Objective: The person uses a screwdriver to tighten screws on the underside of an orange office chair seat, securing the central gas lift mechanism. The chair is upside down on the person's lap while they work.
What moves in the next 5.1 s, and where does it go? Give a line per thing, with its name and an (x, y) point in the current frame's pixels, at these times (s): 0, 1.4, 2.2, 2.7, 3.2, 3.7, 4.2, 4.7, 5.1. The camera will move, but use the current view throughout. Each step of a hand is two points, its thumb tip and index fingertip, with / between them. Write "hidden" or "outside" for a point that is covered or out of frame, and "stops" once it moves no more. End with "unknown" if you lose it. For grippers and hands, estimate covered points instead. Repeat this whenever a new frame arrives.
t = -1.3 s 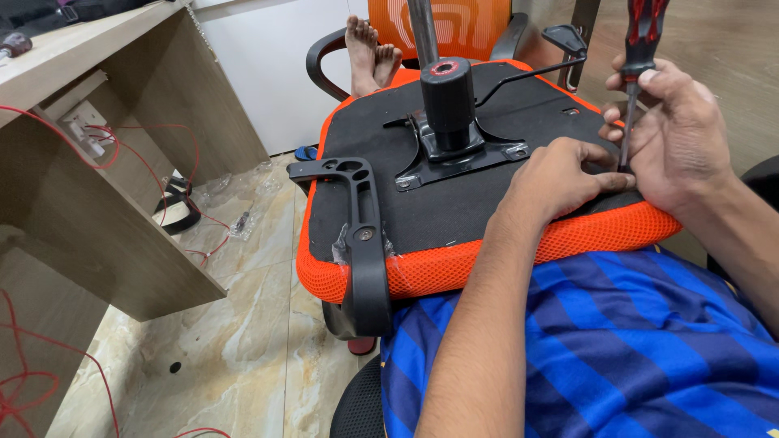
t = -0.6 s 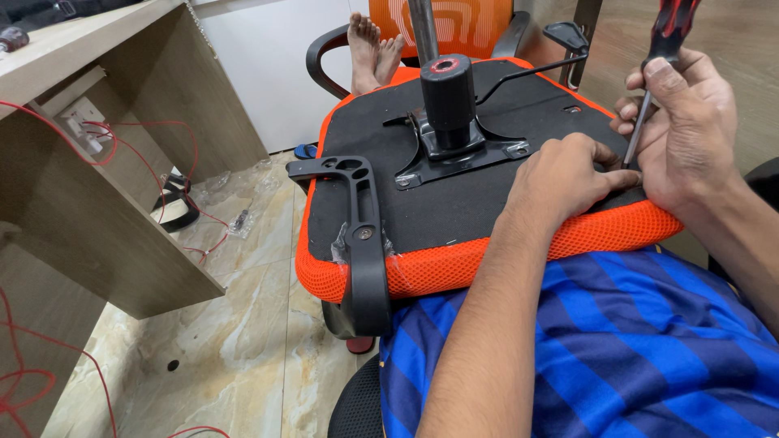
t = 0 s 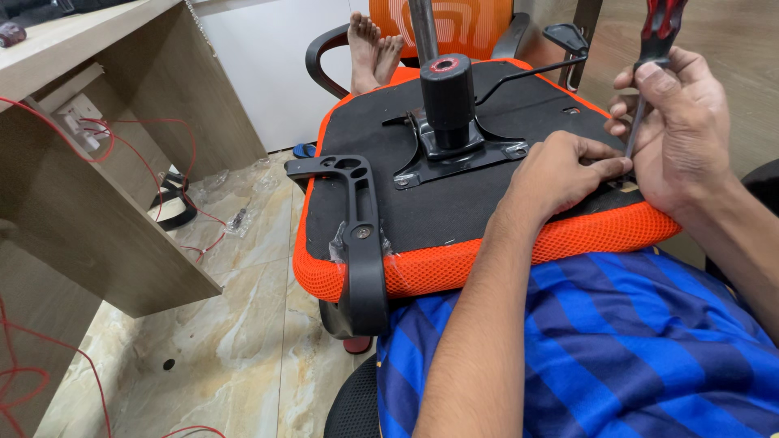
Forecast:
left hand: (630, 165)/(620, 157) (633, 179)/(614, 169) (635, 176)/(619, 160) (640, 183)/(620, 164) (639, 188)/(624, 164) (636, 176)/(622, 160) (636, 181)/(615, 164) stops
right hand: (657, 74)/(656, 59) (694, 63)/(655, 73) (663, 68)/(650, 60) (666, 69)/(653, 72) (682, 74)/(655, 66) (656, 78)/(655, 66) (662, 83)/(655, 72) (684, 71)/(663, 73) (688, 68)/(656, 74)

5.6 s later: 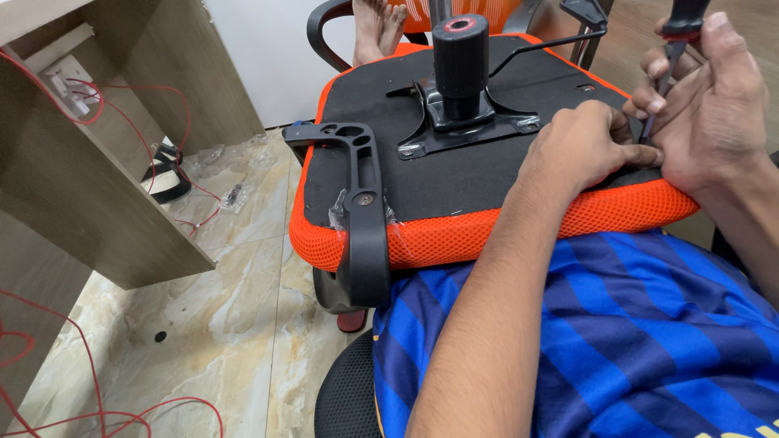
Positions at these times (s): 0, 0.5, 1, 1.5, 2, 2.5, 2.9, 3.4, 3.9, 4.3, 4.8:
red and black screwdriver: (678, 41) (688, 41) (687, 37) (672, 36) (682, 35) (685, 35) (690, 36) (698, 34) (674, 33) (678, 36) (685, 37)
left hand: (659, 164)/(623, 154) (651, 160)/(631, 145) (655, 161)/(633, 145) (654, 164)/(636, 143) (657, 165)/(641, 140) (659, 164)/(636, 146) (658, 162)/(637, 142) (655, 160)/(634, 140) (645, 152)/(638, 134) (655, 158)/(636, 138) (654, 163)/(630, 147)
right hand: (723, 34)/(677, 57) (713, 38)/(686, 49) (730, 36)/(686, 49) (698, 42)/(685, 42) (685, 55)/(689, 42) (693, 47)/(690, 37) (706, 41)/(695, 46) (740, 36)/(697, 51) (684, 44)/(678, 47) (682, 48)/(687, 36) (712, 40)/(693, 41)

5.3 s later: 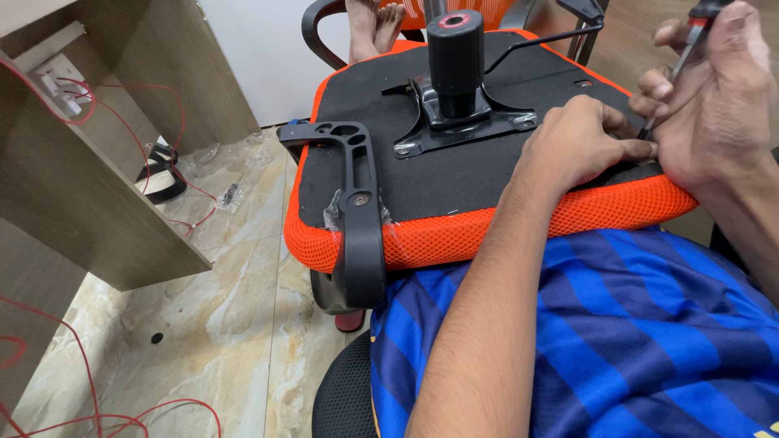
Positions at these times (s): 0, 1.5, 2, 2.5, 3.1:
red and black screwdriver: (699, 27) (687, 25) (693, 25) (688, 25) (670, 26)
right hand: (747, 45)/(702, 54) (724, 41)/(691, 47) (733, 40)/(697, 56) (722, 28)/(693, 47) (686, 36)/(682, 38)

